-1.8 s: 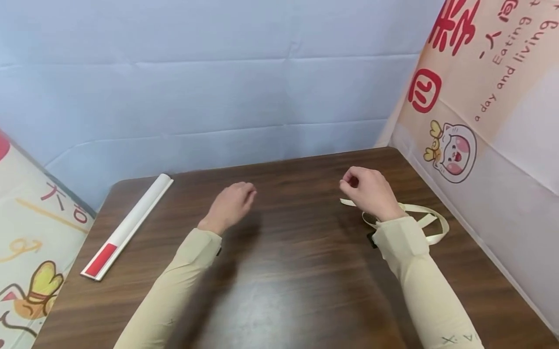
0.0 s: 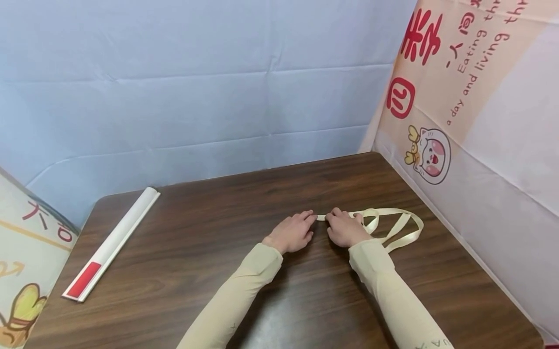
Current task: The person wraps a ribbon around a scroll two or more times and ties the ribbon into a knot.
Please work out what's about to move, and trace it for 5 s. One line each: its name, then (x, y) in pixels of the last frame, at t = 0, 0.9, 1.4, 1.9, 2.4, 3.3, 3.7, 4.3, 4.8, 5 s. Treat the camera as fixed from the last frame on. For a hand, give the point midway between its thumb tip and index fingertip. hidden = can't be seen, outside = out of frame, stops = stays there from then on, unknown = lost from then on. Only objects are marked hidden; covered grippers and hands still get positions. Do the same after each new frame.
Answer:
cream satin ribbon: (397, 224) (384, 219) (382, 220) (372, 219) (354, 218) (300, 223) (296, 224) (289, 227) (284, 228) (282, 228)
left hand: (321, 224) (307, 237) (301, 239) (287, 239) (272, 236) (261, 241) (253, 242) (230, 246) (213, 248) (213, 247)
right hand: (334, 224) (312, 227) (310, 228) (310, 229) (312, 231) (320, 225) (323, 226) (323, 227) stops

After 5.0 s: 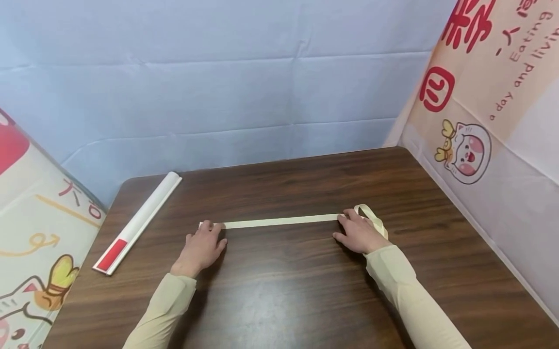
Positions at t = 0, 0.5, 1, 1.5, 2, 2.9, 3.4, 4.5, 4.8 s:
cream satin ribbon: (301, 220) (294, 222) (294, 223) (291, 226) (289, 227) (290, 229) (292, 232) (301, 231) (301, 233)
left hand: (232, 233) (218, 235) (209, 238) (200, 243) (195, 245) (177, 250) (175, 250) (173, 249) (170, 252)

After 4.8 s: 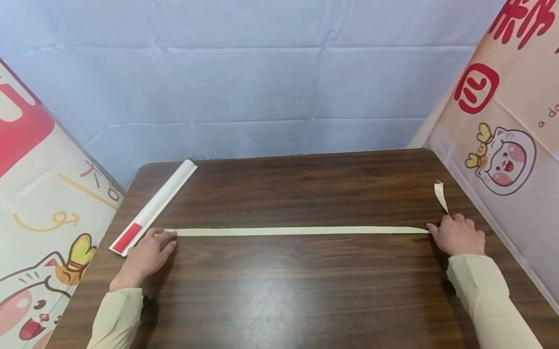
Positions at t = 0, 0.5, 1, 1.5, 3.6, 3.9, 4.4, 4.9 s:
cream satin ribbon: (314, 231) (314, 231) (326, 236) stops
white rolled scroll with red label: (155, 207) (155, 207) (155, 207) (156, 206) (151, 203) (149, 200) (159, 200) (183, 196)
left hand: (182, 237) (181, 238) (163, 228) (144, 238) (139, 237) (140, 233) (158, 225) (192, 227)
right hand: (442, 225) (441, 222) (432, 211) (422, 225) (415, 234) stops

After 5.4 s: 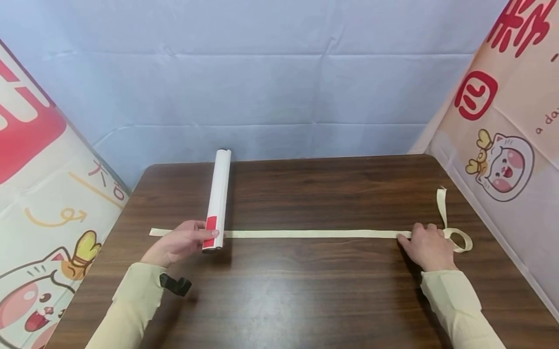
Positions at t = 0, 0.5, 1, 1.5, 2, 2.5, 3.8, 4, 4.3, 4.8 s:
white rolled scroll with red label: (218, 198) (246, 209) (266, 217) (282, 228) (295, 231) (303, 239) (311, 244) stops
left hand: (225, 233) (252, 246) (272, 253) (289, 264) (304, 269) (311, 278) (326, 267) (325, 265) (314, 261) (244, 235)

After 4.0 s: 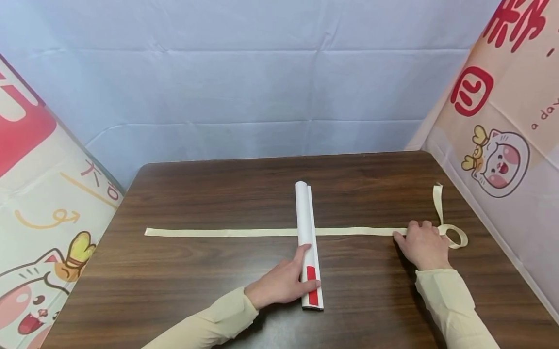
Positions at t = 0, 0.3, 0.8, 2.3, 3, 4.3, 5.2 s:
cream satin ribbon: (332, 232) (332, 232) (332, 232) (317, 234) (328, 232) (325, 234) (320, 237)
left hand: (321, 263) (311, 259) (240, 234) (169, 232) (170, 233) (204, 211) (267, 201)
right hand: (410, 234) (409, 235) (409, 235) (431, 225) (446, 212) (401, 188) (356, 194)

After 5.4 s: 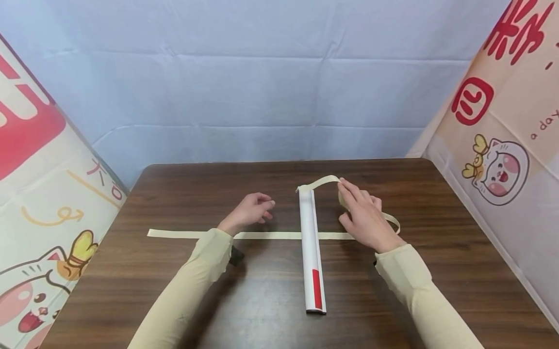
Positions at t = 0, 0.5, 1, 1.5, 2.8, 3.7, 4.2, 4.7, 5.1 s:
cream satin ribbon: (332, 236) (287, 235) (287, 236) (287, 235) (281, 209) stops
left hand: (279, 201) (289, 194) (284, 194) (252, 194) (181, 185) (161, 195) (166, 197) (209, 200) (224, 209)
right hand: (348, 198) (327, 202) (327, 209) (350, 208) (364, 216) (359, 217) (353, 217) (347, 218) (342, 218)

